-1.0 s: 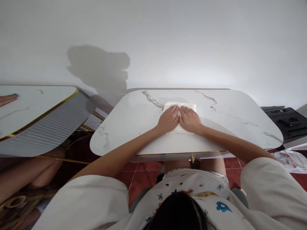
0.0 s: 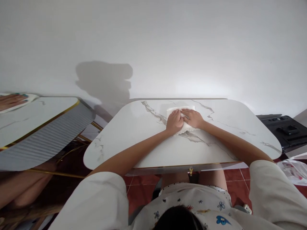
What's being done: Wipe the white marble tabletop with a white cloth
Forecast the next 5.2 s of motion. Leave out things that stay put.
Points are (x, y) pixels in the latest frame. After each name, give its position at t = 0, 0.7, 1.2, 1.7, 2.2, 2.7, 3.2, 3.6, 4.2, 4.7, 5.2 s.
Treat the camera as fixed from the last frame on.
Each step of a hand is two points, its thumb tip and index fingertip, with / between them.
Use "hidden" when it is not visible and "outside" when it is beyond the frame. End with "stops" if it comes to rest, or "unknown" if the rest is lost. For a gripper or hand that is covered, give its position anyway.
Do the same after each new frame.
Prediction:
white cloth: (183, 118) (186, 103) (190, 109) (185, 124) (189, 138) (191, 115) (186, 103) (195, 104) (193, 120) (200, 141) (208, 122)
left hand: (181, 116)/(181, 110) (184, 102)/(185, 100) (189, 108)/(191, 103) (183, 123)/(185, 115) (189, 137)/(190, 126) (190, 114)/(191, 108) (185, 101)/(187, 99) (194, 103)/(195, 99) (192, 120)/(193, 113) (200, 141)/(199, 130) (207, 121)/(207, 114)
right hand: (184, 117)/(180, 111) (187, 102)/(184, 99) (191, 108)/(190, 104) (186, 124)/(185, 116) (191, 138)/(187, 127) (193, 114)/(189, 110) (189, 101)/(185, 99) (197, 102)/(194, 99) (194, 120)/(192, 113) (203, 141)/(198, 131) (209, 121)/(206, 114)

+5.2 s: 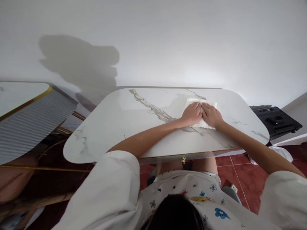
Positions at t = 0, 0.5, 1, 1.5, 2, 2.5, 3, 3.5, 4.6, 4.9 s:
white cloth: (201, 112) (186, 94) (193, 91) (204, 99) (202, 117) (221, 127) (215, 109) (205, 94) (228, 118) (239, 127)
left hand: (201, 112)/(201, 104) (185, 93)/(186, 89) (193, 89)/(193, 89) (203, 97)/(203, 94) (201, 116)/(202, 108) (223, 127)/(221, 117) (215, 108)/(215, 101) (204, 93)/(205, 90) (229, 118)/(228, 110) (242, 126)/(240, 117)
right hand: (203, 111)/(199, 105) (189, 92)/(185, 90) (196, 89)/(193, 86) (206, 97)/(203, 93) (205, 116)/(201, 108) (225, 127)/(221, 118) (218, 107)/(214, 102) (208, 93)/(203, 89) (231, 119)/(227, 110) (243, 127)/(239, 118)

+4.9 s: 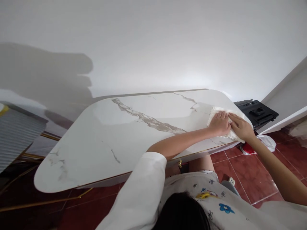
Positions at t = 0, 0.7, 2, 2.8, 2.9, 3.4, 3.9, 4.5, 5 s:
white cloth: (227, 123) (219, 101) (157, 97) (71, 130) (65, 139) (73, 161) (103, 120) (121, 100) (131, 106)
left hand: (230, 122)/(227, 114) (219, 101)/(219, 96) (155, 97)/(157, 94) (70, 134)/(78, 124) (62, 144)/(68, 131) (75, 158)/(78, 146) (100, 118)/(101, 111) (119, 97)/(121, 93) (129, 104)/(131, 98)
right hand: (231, 122)/(226, 115) (221, 101)/(218, 97) (157, 95)/(155, 94) (71, 128)/(71, 125) (62, 138)/(64, 132) (74, 157)/(68, 149) (103, 116)/(95, 112) (120, 96)/(118, 95) (130, 104)/(129, 99)

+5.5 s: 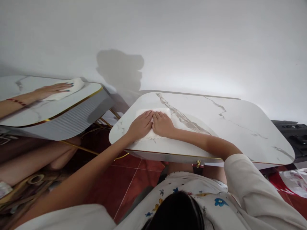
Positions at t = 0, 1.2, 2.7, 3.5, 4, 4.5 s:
white cloth: (153, 123) (169, 106) (176, 113) (182, 134) (187, 113) (188, 99)
left hand: (151, 121)/(155, 113) (168, 102)/(169, 98) (176, 111)/(178, 104) (181, 132)/(182, 122) (186, 110)/(187, 104) (188, 97)/(189, 95)
right hand: (152, 122)/(153, 113) (171, 103)/(167, 99) (177, 112)/(177, 105) (184, 134)/(183, 123) (189, 111)/(186, 104) (190, 96)/(187, 94)

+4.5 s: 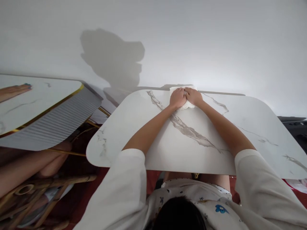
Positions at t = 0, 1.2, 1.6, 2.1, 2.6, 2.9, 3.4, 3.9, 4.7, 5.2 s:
white cloth: (184, 97) (193, 129) (206, 136) (199, 109) (199, 97) (205, 97) (209, 105) (209, 123) (222, 120) (209, 102)
left hand: (184, 94)/(186, 91) (192, 128)/(193, 118) (205, 134)/(207, 122) (198, 106)/(201, 100) (200, 93)/(202, 92) (205, 94)/(207, 92) (208, 103)/(209, 97) (208, 121)/(209, 112) (223, 118)/(224, 110) (210, 99)/(211, 94)
right hand: (187, 93)/(183, 91) (196, 129)/(193, 118) (210, 134)/(205, 123) (202, 105)/(198, 102) (204, 92)/(200, 92) (210, 93)/(206, 92) (212, 102)/(209, 98) (214, 121)/(210, 113) (228, 117)/(222, 111) (214, 98)/(209, 96)

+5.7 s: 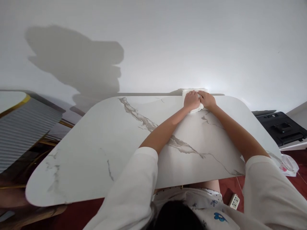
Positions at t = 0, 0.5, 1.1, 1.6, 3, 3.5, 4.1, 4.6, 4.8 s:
white cloth: (197, 100) (205, 110) (207, 144) (223, 134) (210, 101) (217, 116) (232, 133) (227, 115) (221, 109)
left hand: (197, 97)/(198, 95) (204, 108)/(205, 102) (207, 142)/(208, 130) (225, 133)/(225, 123) (211, 99)/(212, 95) (217, 114)/(218, 107) (234, 133)/(234, 123) (228, 113)/(229, 107) (222, 107)/(223, 102)
right hand: (201, 96)/(196, 94) (209, 108)/(204, 102) (212, 143)/(208, 131) (230, 132)/(224, 124) (215, 98)/(210, 95) (222, 114)/(218, 108) (238, 132)/(232, 122) (232, 113)/(227, 107) (226, 107)/(222, 101)

